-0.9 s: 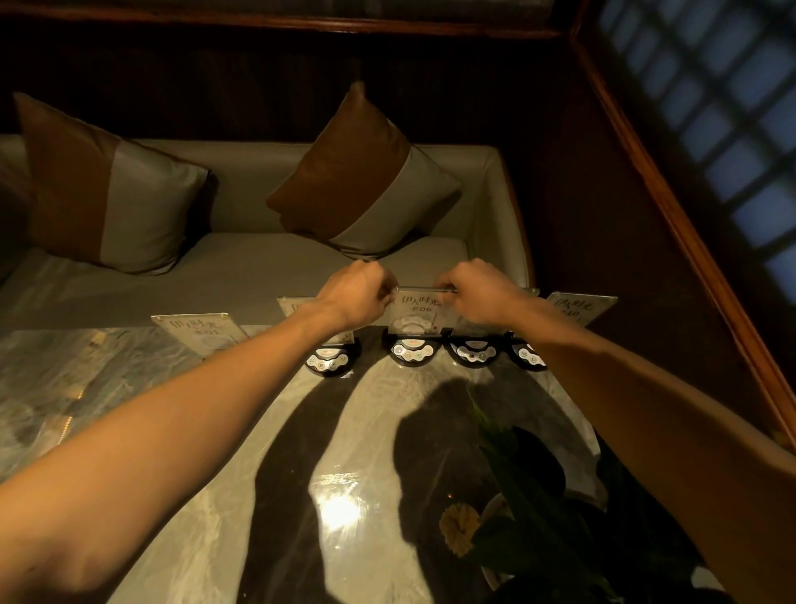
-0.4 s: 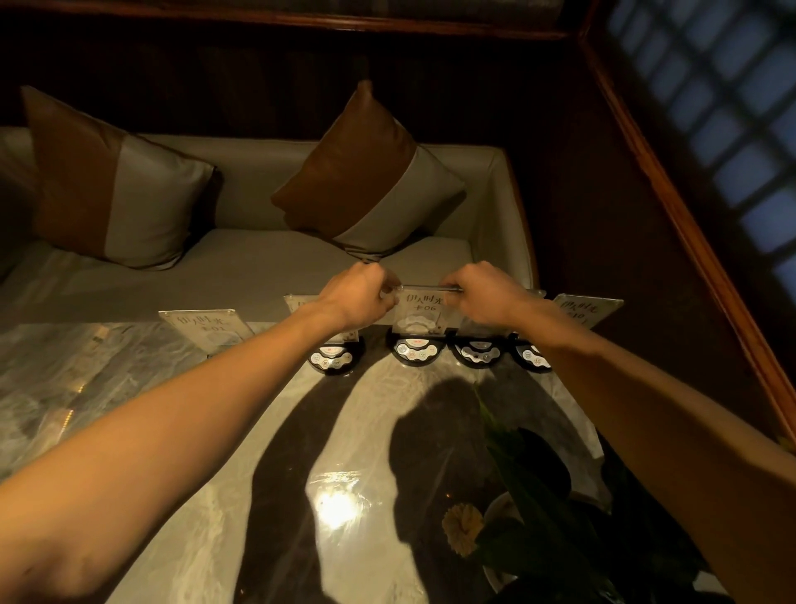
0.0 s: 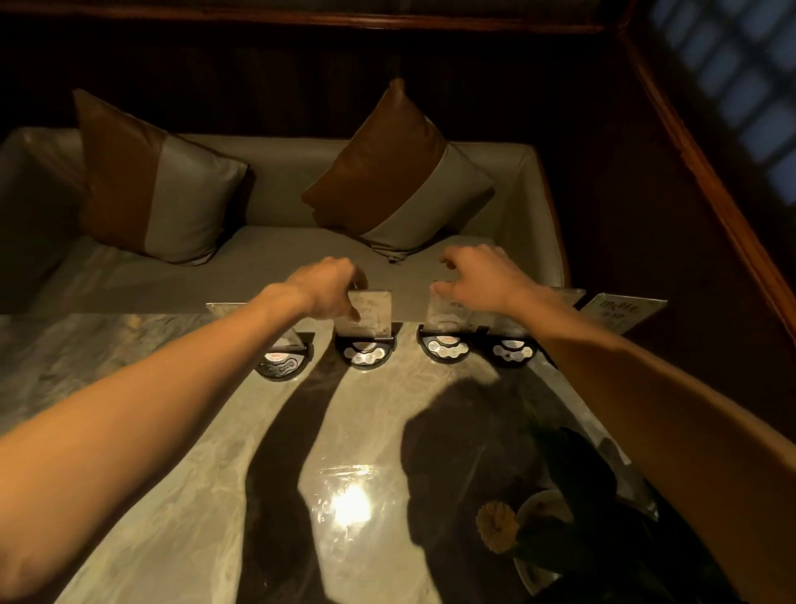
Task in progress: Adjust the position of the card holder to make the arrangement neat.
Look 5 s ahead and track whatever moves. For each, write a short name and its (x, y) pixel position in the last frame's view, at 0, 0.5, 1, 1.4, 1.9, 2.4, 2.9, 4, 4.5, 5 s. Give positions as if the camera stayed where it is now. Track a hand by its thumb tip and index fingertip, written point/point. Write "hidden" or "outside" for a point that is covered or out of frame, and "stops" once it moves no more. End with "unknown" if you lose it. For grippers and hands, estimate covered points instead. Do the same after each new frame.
acrylic card holder with black base: (364, 326) (366, 319) (384, 316) (385, 314) (381, 320) stops
acrylic card holder with dark patterned base: (266, 340) (266, 340) (266, 340) (266, 340) (260, 337) (259, 325) (297, 309) (305, 308) (306, 306) (311, 305)
left hand: (356, 316)/(360, 290) (351, 294)/(360, 284) (373, 289)/(381, 281) (364, 294)/(369, 276) (257, 333)/(268, 308) (243, 299)/(244, 295) (280, 282)/(286, 277) (288, 283)/(295, 277) (293, 291)/(298, 276) (330, 279)/(332, 253)
right hand: (427, 285)/(433, 259) (386, 286)/(384, 288) (410, 289)/(405, 289) (408, 291)/(404, 287) (314, 295)/(316, 271) (282, 294)/(283, 296) (318, 283)/(323, 284) (327, 282)/(329, 285) (333, 287)/(340, 260) (418, 285)/(421, 255)

